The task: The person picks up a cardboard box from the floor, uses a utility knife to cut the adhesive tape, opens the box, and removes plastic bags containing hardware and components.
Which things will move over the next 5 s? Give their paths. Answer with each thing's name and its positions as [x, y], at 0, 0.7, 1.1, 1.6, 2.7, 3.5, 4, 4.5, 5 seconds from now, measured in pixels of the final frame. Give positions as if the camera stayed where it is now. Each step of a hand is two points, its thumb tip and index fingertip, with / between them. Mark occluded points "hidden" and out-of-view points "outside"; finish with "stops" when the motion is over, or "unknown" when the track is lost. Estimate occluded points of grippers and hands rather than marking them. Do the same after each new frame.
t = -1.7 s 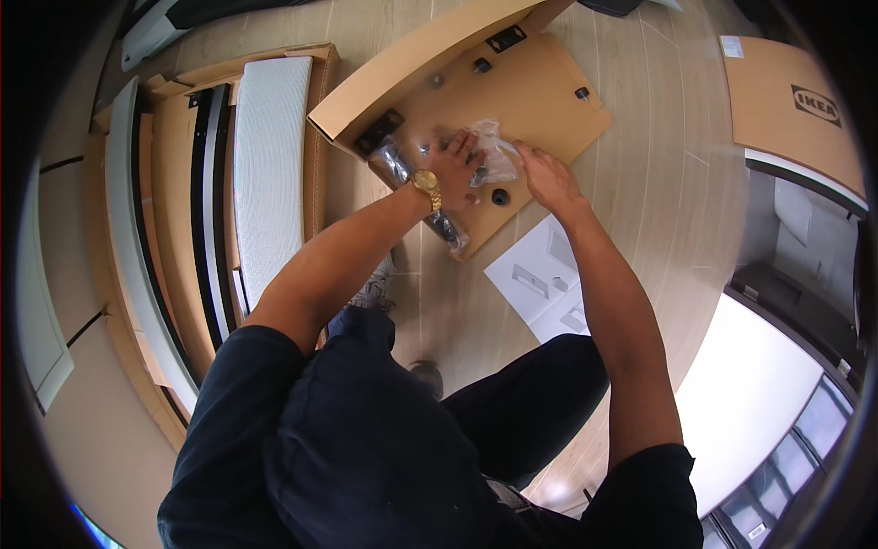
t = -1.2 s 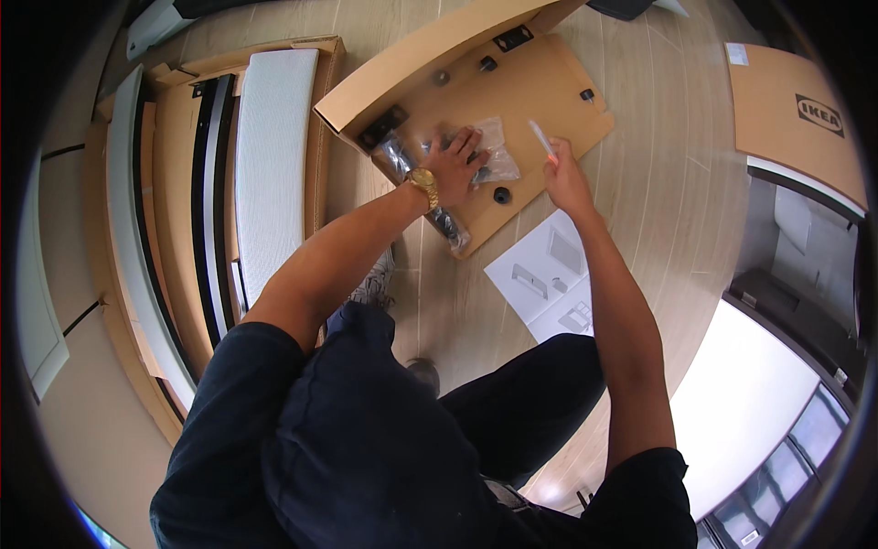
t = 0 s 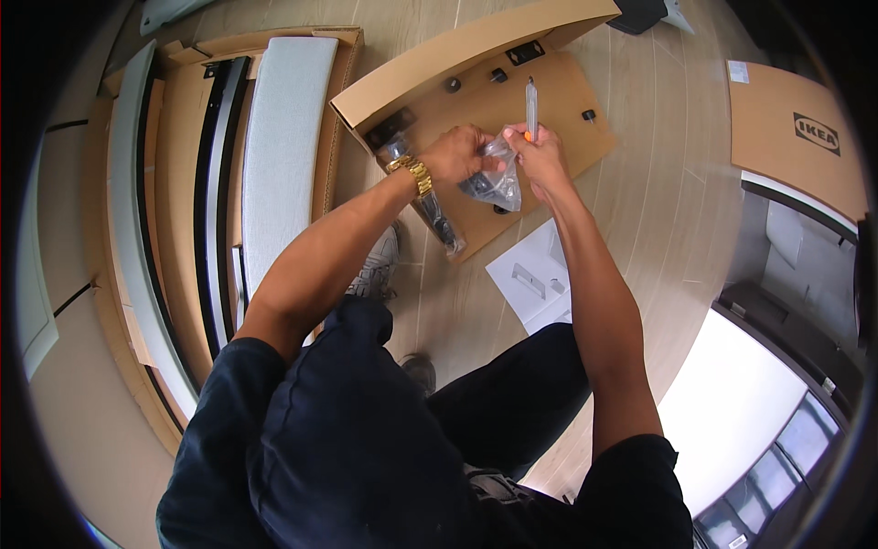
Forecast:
utility knife with orange end: [531, 113] [504, 125] [521, 144] [508, 134] hidden [481, 160] stops
clear plastic bag of screws and hardware: [495, 178] [472, 211] [462, 187] [464, 184] [462, 153] [515, 164] [516, 162] [507, 164] [509, 167]
left hand: [504, 168]/[495, 160] [466, 197]/[463, 196] [447, 176]/[445, 181] [450, 175]/[448, 180] [445, 119]/[450, 126] [457, 189]/[453, 182] [466, 172]/[468, 161] [495, 139]/[492, 131] [503, 144]/[500, 140]
right hand: [504, 130]/[504, 130] [481, 131]/[479, 127] [517, 143]/[518, 129] [512, 142]/[503, 132] [477, 172]/[465, 146] [530, 169]/[530, 168] [532, 162]/[533, 159] [518, 168]/[528, 149] [517, 170]/[525, 148]

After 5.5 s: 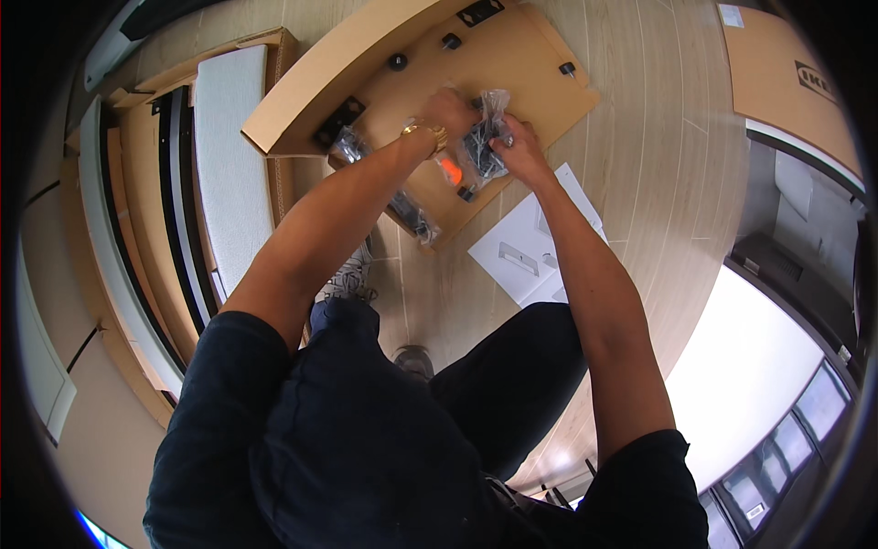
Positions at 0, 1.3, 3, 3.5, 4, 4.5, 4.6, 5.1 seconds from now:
short silver Allen key: hidden hidden hidden [454, 110] [457, 100] [431, 106] [416, 109] [416, 123]
left hand: [482, 117]/[469, 111] [396, 103]/[398, 108] [313, 276]/[278, 238] [309, 277]/[293, 245] stops
right hand: [491, 140]/[498, 113] [494, 111]/[491, 98] [481, 107]/[476, 99] [463, 115]/[463, 104] [457, 112]/[458, 105] [434, 109]/[433, 106] [419, 114]/[419, 110] [424, 163]/[430, 157]

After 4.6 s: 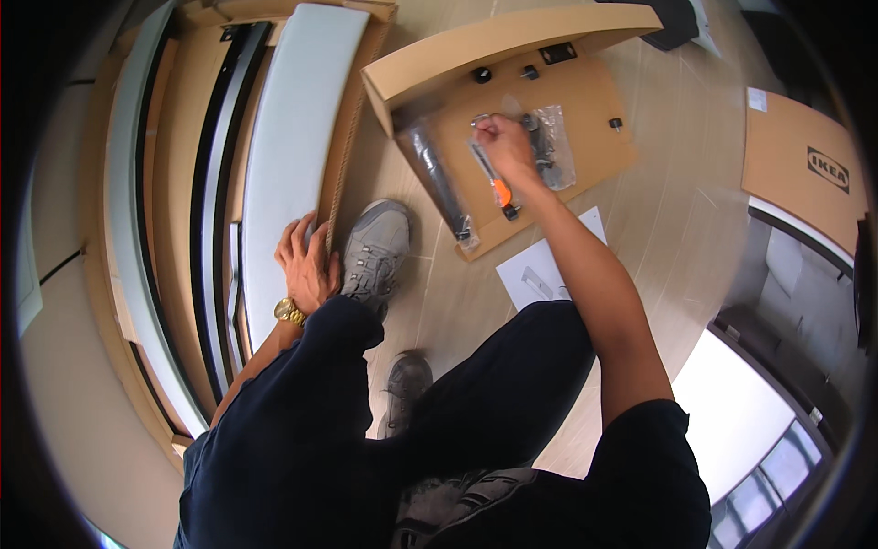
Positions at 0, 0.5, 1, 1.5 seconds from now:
right hand: [478, 127]/[478, 123] [473, 173]/[478, 169] [519, 177]/[508, 165] [511, 172]/[499, 159]

